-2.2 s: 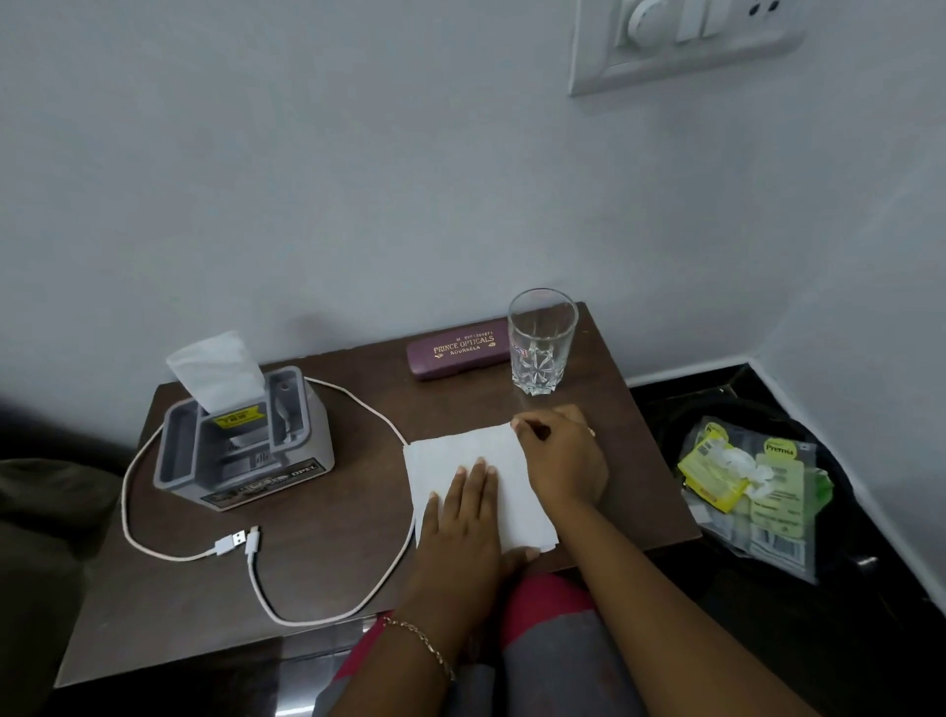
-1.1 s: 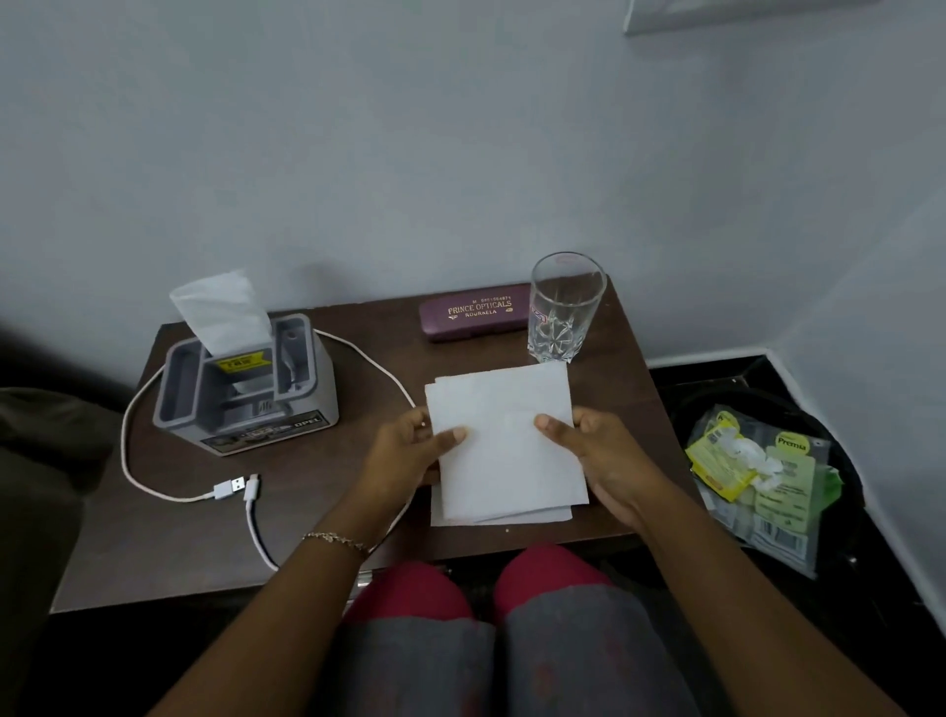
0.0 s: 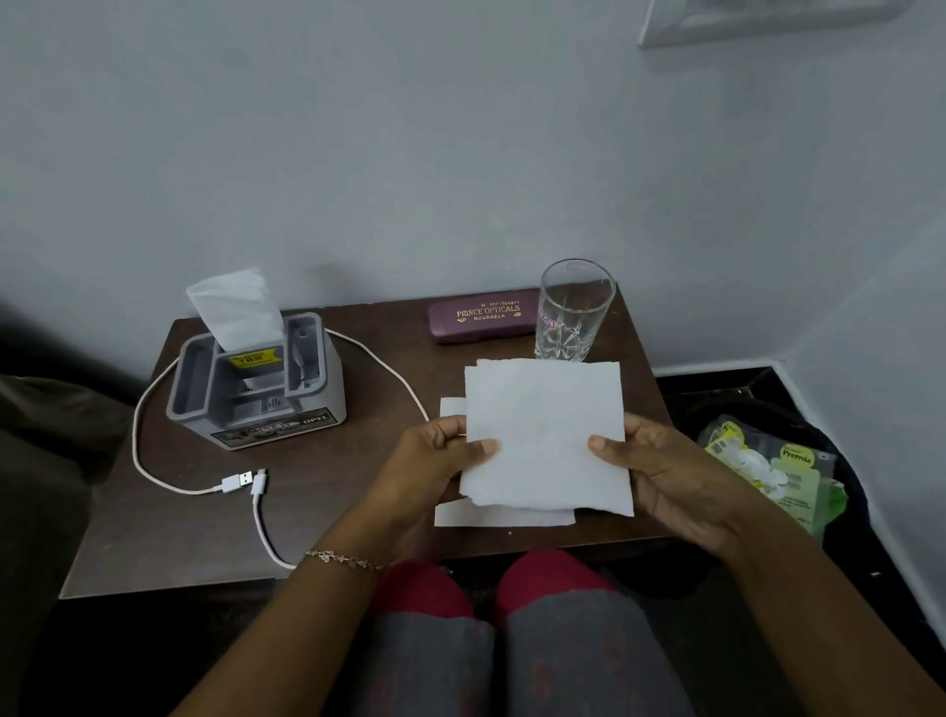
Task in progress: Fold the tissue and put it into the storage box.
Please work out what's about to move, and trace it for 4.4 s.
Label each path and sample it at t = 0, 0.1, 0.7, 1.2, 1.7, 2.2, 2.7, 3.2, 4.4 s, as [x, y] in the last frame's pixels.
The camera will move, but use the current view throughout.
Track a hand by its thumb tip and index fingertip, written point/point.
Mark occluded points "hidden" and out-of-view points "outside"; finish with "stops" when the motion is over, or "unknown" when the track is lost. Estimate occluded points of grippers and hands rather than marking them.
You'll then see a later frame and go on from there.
white paper tissue: [544, 436] [541, 429] [514, 429] [501, 393] [456, 418] [308, 377] [227, 325] [221, 332] [240, 356]
left hand: [493, 447]/[503, 434] [485, 440]/[501, 424] [492, 435]/[489, 378] [508, 429]/[466, 352] [397, 406]/[398, 388] [262, 350]/[288, 336] [179, 313]/[174, 304] [175, 324]/[167, 312] [216, 355]/[209, 342]
right hand: [589, 443]/[569, 422] [589, 450]/[569, 421] [523, 425]/[512, 401] [514, 387]/[499, 434] [473, 393]/[448, 412] [302, 422]/[301, 405] [243, 348]/[267, 346] [231, 359]/[252, 337] [239, 355]/[250, 330]

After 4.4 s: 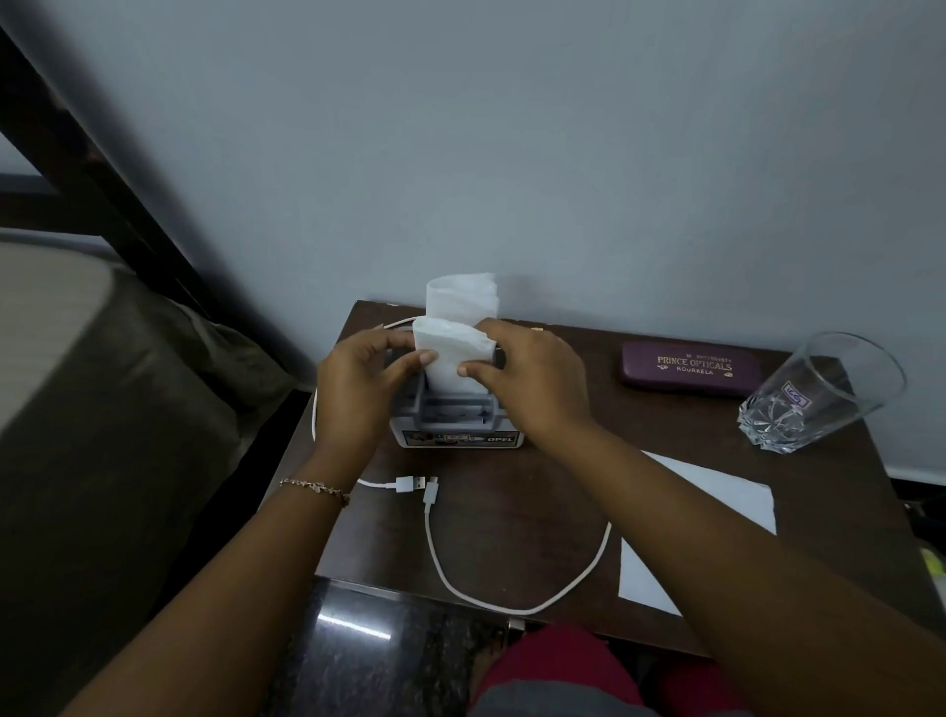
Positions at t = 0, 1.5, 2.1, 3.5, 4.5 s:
white paper tissue: [452, 356] [458, 307] stops
white paper tissue: [707, 517] [693, 542] [741, 544] [621, 497] [455, 355]
left hand: [434, 351]/[429, 336] [686, 565]/[662, 485] [845, 588]/[770, 474] [641, 479]/[630, 452] [434, 327]/[432, 323]
right hand: [458, 356]/[468, 332] [775, 563]/[769, 545] [760, 531]/[739, 543] [596, 566]/[581, 535] [445, 396]/[479, 376]

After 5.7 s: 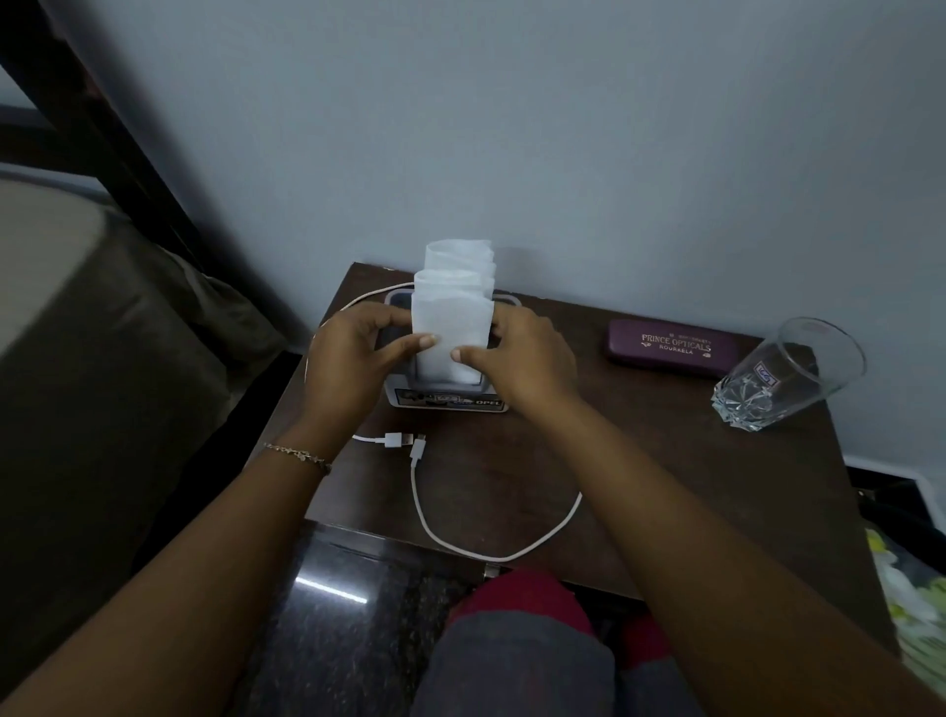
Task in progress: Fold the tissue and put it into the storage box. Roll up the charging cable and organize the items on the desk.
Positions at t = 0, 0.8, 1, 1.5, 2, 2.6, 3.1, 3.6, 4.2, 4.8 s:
white paper tissue: [452, 282] [452, 282] [452, 282] [452, 282] [452, 282] [470, 252] hidden hidden hidden hidden
white paper tissue: [449, 337] [451, 340] [452, 334] [452, 334] [452, 313] [459, 313] [460, 303] stops
gray plastic storage box: [448, 370] [448, 370] [448, 370] [449, 351] [451, 337] stops
white charging cable: [439, 441] [439, 441] [439, 441] [439, 441] [439, 441] [439, 441] [453, 430] [473, 360] [563, 317] [643, 459]
left hand: [430, 337]/[427, 321] [424, 345]/[418, 332] [389, 321]/[387, 300] [390, 300]/[394, 275] [436, 329]/[407, 239] [454, 290]/[459, 276] [334, 355]/[311, 369] [317, 364]/[313, 377] [316, 396]/[335, 370] [548, 497]/[530, 475]
right hand: [451, 348]/[463, 314] [460, 336]/[467, 320] [505, 304]/[522, 288] [509, 340]/[518, 299] [451, 321]/[518, 240] [466, 281]/[469, 266] [577, 406]/[587, 404] [633, 277]/[623, 271] [860, 284]/[857, 272] [773, 493]/[775, 482]

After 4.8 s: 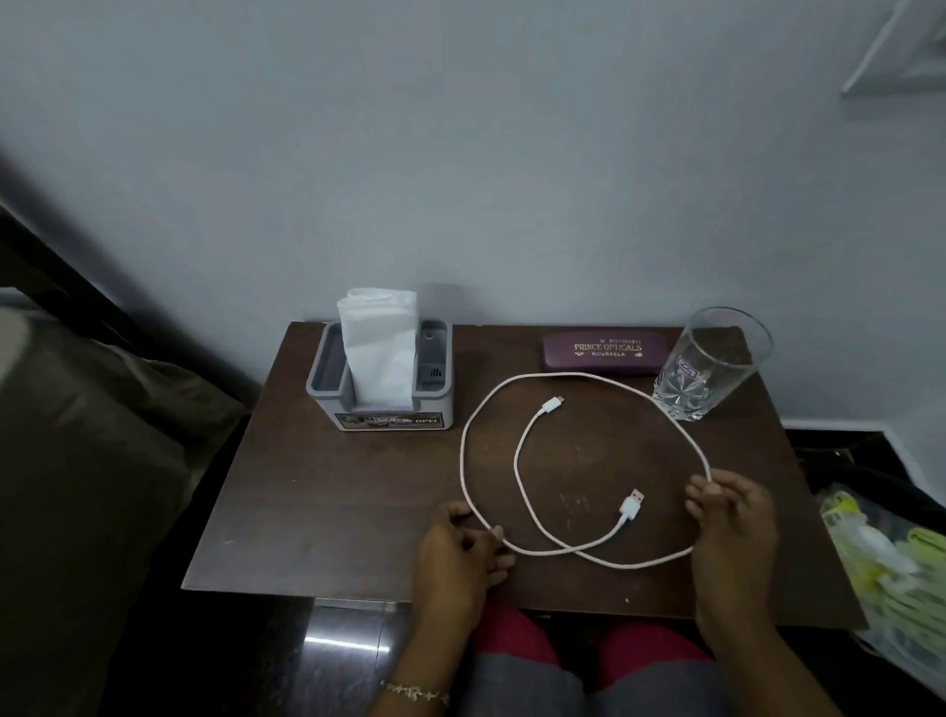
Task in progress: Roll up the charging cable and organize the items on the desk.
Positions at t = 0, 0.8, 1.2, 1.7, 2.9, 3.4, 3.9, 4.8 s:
gray plastic storage box: [383, 381] [383, 381] [383, 381] [383, 381] [382, 358] stops
white charging cable: [584, 470] [577, 469] [577, 469] [577, 469] [577, 469] [577, 469] [577, 469] [603, 483]
clear drinking glass: [708, 364] [720, 358] [713, 352] [375, 444] [385, 440] [373, 443] [361, 447] [361, 447]
left hand: [496, 525]/[477, 507] [687, 388]/[650, 328] [723, 403]/[679, 336] [428, 481]/[360, 440] [349, 415]/[334, 356] [381, 502]/[362, 447] [364, 495]/[332, 482] [622, 493]/[630, 414]
right hand: [713, 481]/[710, 471] [668, 384]/[752, 359] [698, 404]/[721, 340] [408, 492]/[382, 424] [443, 415]/[441, 352] [382, 498]/[400, 438] [412, 488]/[429, 420] [636, 486]/[625, 485]

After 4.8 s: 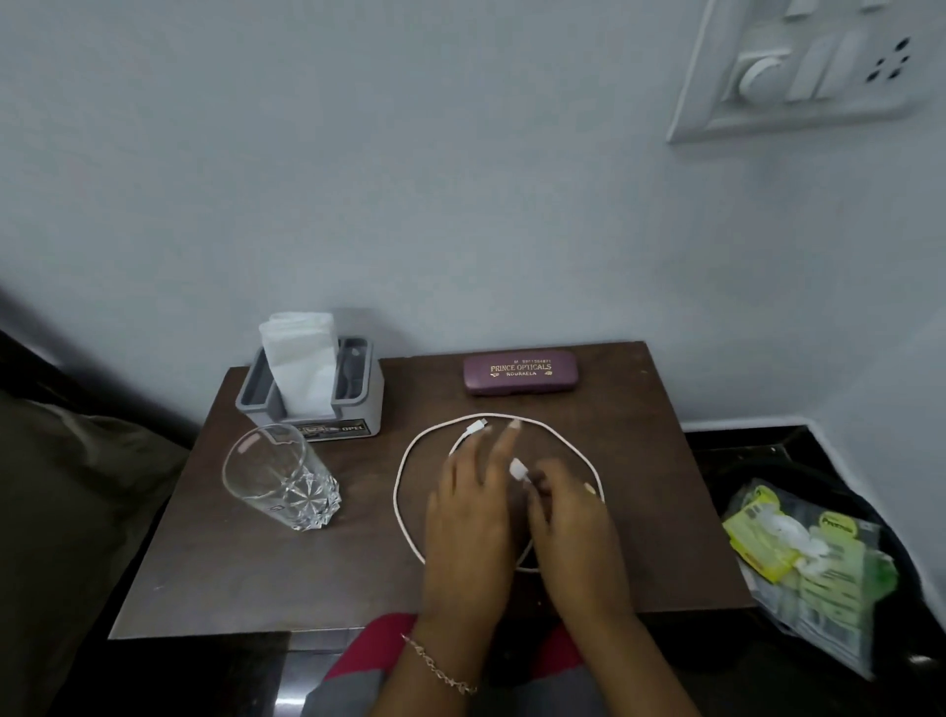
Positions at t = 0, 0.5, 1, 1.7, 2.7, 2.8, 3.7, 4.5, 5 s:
white charging cable: [500, 488] [523, 476] [527, 459] [504, 453] [501, 490] [494, 490] [470, 472] [466, 480] [456, 482]
left hand: [512, 494]/[512, 422] [471, 428]/[495, 444] [504, 455]/[527, 494] [449, 466]/[437, 436] [433, 463]/[465, 436] [426, 452]/[457, 422] [409, 440]/[427, 402] [431, 467]/[435, 450] [419, 451]/[407, 452]
right hand: [526, 487]/[519, 488] [543, 429]/[527, 412] [587, 440]/[580, 432] [526, 458]/[511, 398] [552, 424]/[520, 444] [550, 425]/[521, 447] [511, 447]/[486, 444] [509, 445]/[491, 437] [489, 448]/[471, 438]

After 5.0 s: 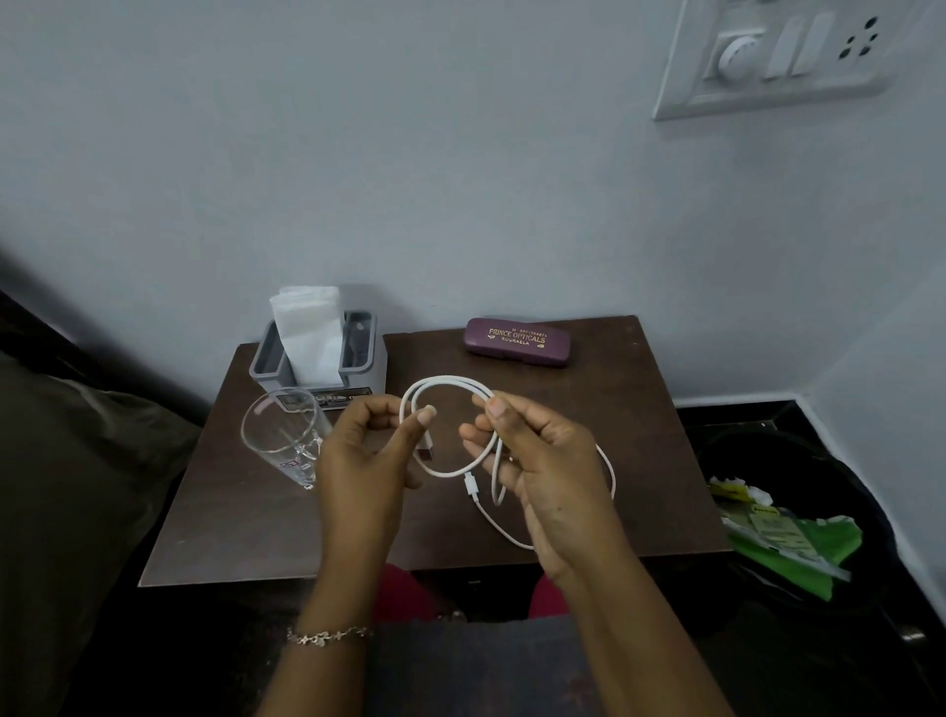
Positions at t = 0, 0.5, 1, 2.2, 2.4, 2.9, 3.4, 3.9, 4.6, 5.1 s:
white charging cable: [461, 436] [497, 402] [528, 448] [504, 432] [509, 421] [502, 441] [532, 479] [501, 490] [512, 456] [488, 457]
left hand: [428, 407]/[417, 409] [480, 446]/[527, 475] [483, 417]/[516, 413] [447, 373]/[482, 403] [451, 378]/[494, 380] [437, 402]/[472, 387] [482, 425]/[539, 463] [496, 422]/[502, 472] [467, 399]/[503, 436] [440, 401]/[451, 432]
right hand: [491, 400]/[475, 392] [543, 386]/[527, 383] [568, 405]/[555, 407] [532, 401]/[502, 424] [550, 381]/[530, 414] [549, 398]/[535, 423] [529, 426]/[507, 390] [511, 431]/[510, 431] [543, 395]/[533, 426] [534, 445]/[515, 435]

